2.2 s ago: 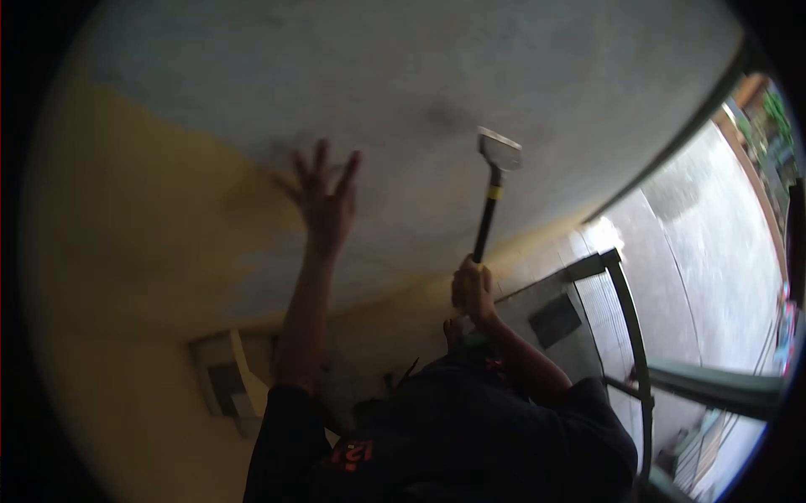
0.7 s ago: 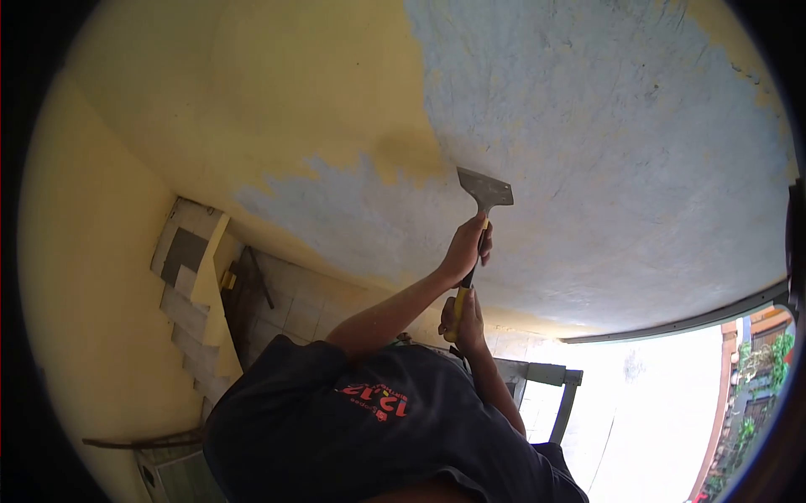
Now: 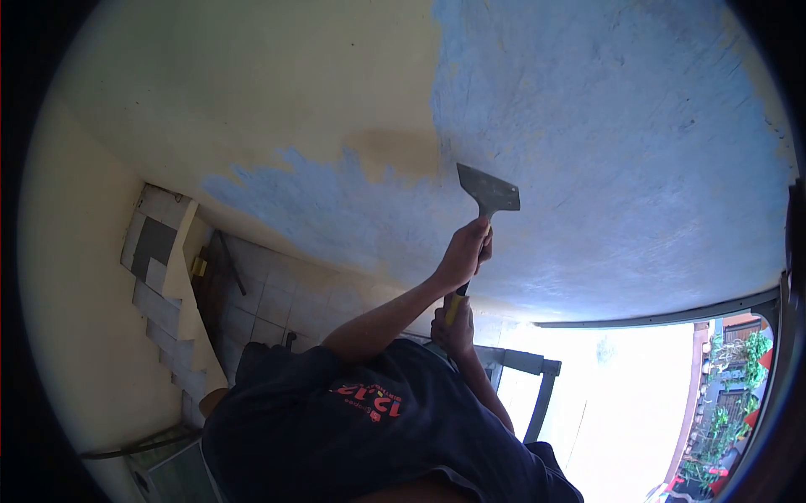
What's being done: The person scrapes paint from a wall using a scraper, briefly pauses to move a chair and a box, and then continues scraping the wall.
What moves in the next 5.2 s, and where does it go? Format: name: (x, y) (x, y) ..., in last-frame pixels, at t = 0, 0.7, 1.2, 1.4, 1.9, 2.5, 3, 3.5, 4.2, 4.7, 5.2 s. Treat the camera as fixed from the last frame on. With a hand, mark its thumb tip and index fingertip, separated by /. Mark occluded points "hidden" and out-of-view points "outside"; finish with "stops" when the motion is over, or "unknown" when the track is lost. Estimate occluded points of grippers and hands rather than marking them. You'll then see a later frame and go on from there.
paint scraper with black and yellow handle: (479, 245) (479, 249) (490, 245) (494, 245) (497, 241) (496, 242) (493, 242) (494, 242) (480, 209) (474, 135) (479, 106)
left hand: (482, 218)/(484, 244) (482, 222)/(485, 247) (497, 216)/(498, 245) (503, 217)/(503, 245) (507, 214)/(506, 242) (506, 214)/(504, 243) (503, 213)/(502, 242) (502, 213)/(502, 242) (421, 232)/(429, 188) (469, 204)/(467, 158) (470, 160)/(471, 128)
right hand: (468, 295)/(445, 307) (468, 300)/(445, 306) (477, 298)/(449, 303) (480, 298)/(452, 303) (483, 298)/(454, 302) (483, 297)/(455, 303) (482, 295)/(454, 298) (482, 296)/(456, 297) (475, 284)/(442, 300) (488, 245)/(425, 251) (486, 221)/(440, 246)

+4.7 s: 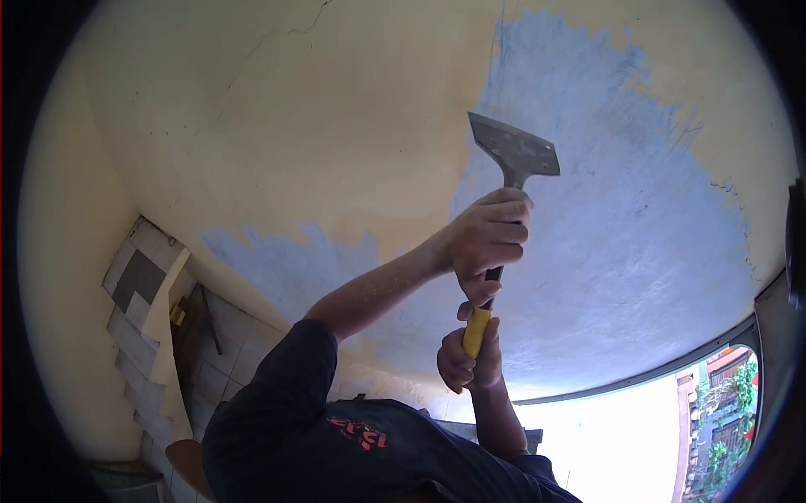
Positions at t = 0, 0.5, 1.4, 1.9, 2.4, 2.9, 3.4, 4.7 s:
paint scraper with black and yellow handle: (500, 239) (506, 220) (531, 167) (527, 214) (538, 170) (537, 189) (533, 185) (442, 228)
left hand: (506, 284)/(496, 254) (510, 258)/(500, 234) (545, 175)/(527, 177) (534, 236)/(521, 223) (558, 174)/(535, 177) (546, 206)/(531, 208) (544, 195)/(528, 200) (455, 260)/(440, 242)
right hand: (502, 315)/(456, 321) (502, 298)/(472, 316) (540, 257)/(494, 277) (528, 295)/(488, 316) (544, 256)/(496, 277) unknown

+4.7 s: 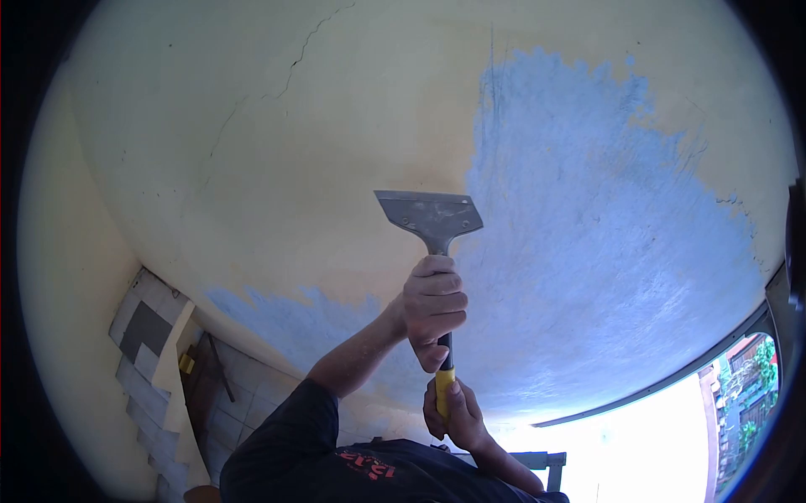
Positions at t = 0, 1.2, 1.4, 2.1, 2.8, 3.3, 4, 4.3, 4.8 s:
paint scraper with black and yellow handle: (441, 302) (408, 292) (424, 300) (428, 278) (458, 194) (448, 294) (475, 173) (433, 295) (426, 286)
left hand: (456, 345)/(439, 319) (434, 343)/(420, 310) (444, 354)/(434, 321) (451, 310)/(431, 292) (490, 210)/(449, 183) (473, 320)/(448, 299) (515, 144)/(459, 124) (469, 350)/(436, 308) (453, 312)/(430, 296)
right hand: (457, 381)/(429, 398) (436, 381)/(389, 386) (435, 384)/(399, 400) (434, 360)/(403, 389) (457, 284)/(423, 332) (453, 362)/(427, 390) (478, 247)/(432, 305) (435, 380)/(412, 406) (433, 358)/(404, 383)

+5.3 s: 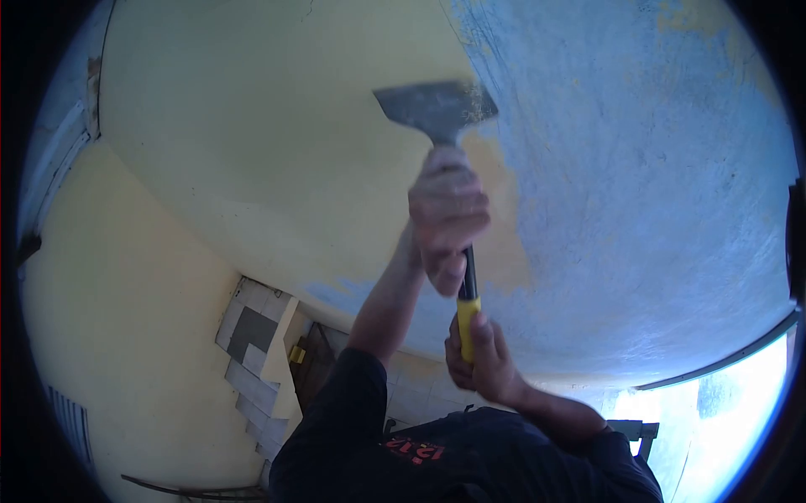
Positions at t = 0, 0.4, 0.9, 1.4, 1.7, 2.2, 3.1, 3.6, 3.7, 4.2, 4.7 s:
paint scraper with black and yellow handle: (461, 226) (471, 253) (476, 240) (467, 224) (465, 246) (429, 151) (449, 191) (441, 261) (458, 271) (425, 169) (437, 265)
left hand: (475, 256)/(461, 231) (481, 297)/(472, 269) (496, 273)/(476, 257) (482, 280)/(474, 241) (484, 276)/(470, 259) (431, 148)/(417, 122) (459, 225)/(451, 191) (458, 314)/(444, 278) (470, 315)/(459, 282) (426, 197)/(426, 162) (450, 313)/(443, 274)
right hand: (483, 311)/(459, 345) (486, 342)/(468, 365) (491, 329)/(467, 360) (490, 328)/(471, 351) (488, 326)/(466, 357) (458, 234)/(443, 292) (473, 279)/(453, 322) (461, 352)/(440, 374) (472, 352)/(448, 375) (455, 257)/(435, 307) (460, 346)/(436, 373)

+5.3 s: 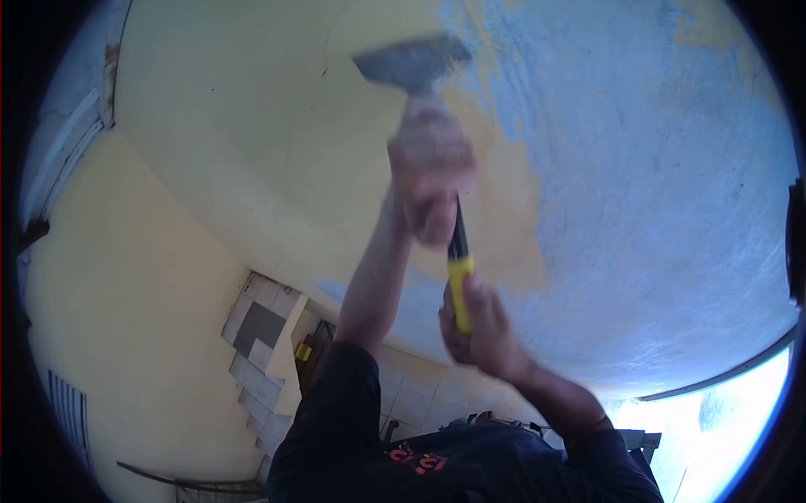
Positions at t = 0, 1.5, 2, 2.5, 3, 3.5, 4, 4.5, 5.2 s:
paint scraper with black and yellow handle: (448, 189) (478, 237) (456, 167) (474, 211) (470, 231) (443, 169) (480, 266) (443, 168) (476, 249)
left hand: (463, 204)/(450, 185) (493, 267)/(485, 237) (481, 169)/(450, 150) (490, 237)/(469, 206) (484, 256)/(472, 228) (459, 172)/(436, 148) (495, 292)/(481, 273) (460, 176)/(446, 153) (492, 271)/(476, 256)
right hand: (477, 269)/(453, 315) (494, 316)/(466, 348) (486, 247)/(456, 301) (494, 295)/(467, 338) (483, 313)/(458, 349) (462, 262)/(441, 306) (490, 334)/(466, 359) (471, 239)/(452, 287) (489, 324)/(463, 356)

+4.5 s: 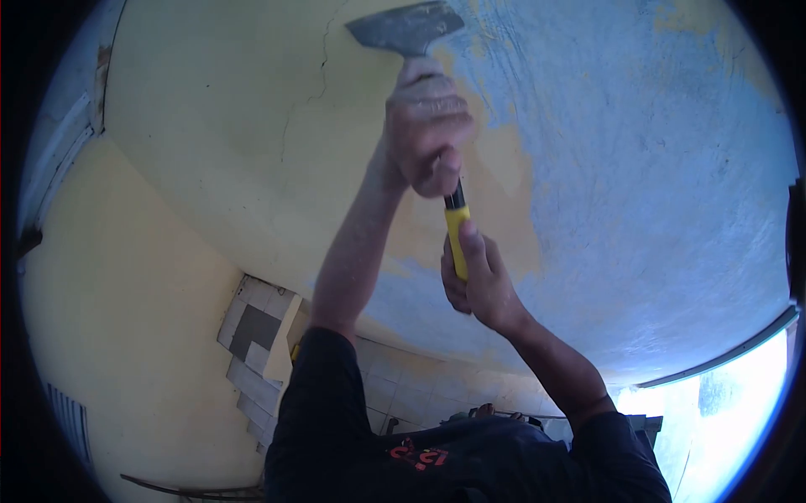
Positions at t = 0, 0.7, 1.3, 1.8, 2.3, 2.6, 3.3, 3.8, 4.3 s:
paint scraper with black and yellow handle: (442, 148) (475, 228) (452, 215) (459, 203) (465, 196) (470, 199) (482, 266) (503, 297) (503, 286)
left hand: (460, 153)/(444, 135) (493, 245)/(475, 234) (474, 257)/(461, 227) (479, 220)/(462, 206) (486, 206)/(462, 192) (490, 213)/(470, 199) (503, 286)/(482, 261) (523, 323)/(504, 305) (524, 308)/(506, 293)
right hand: (471, 216)/(454, 265) (491, 302)/(467, 337) (475, 307)/(456, 340) (485, 282)/(455, 323) (490, 277)/(458, 319) (493, 278)/(466, 325) (502, 326)/(465, 344) (516, 346)/(497, 360) (515, 337)/(498, 360)

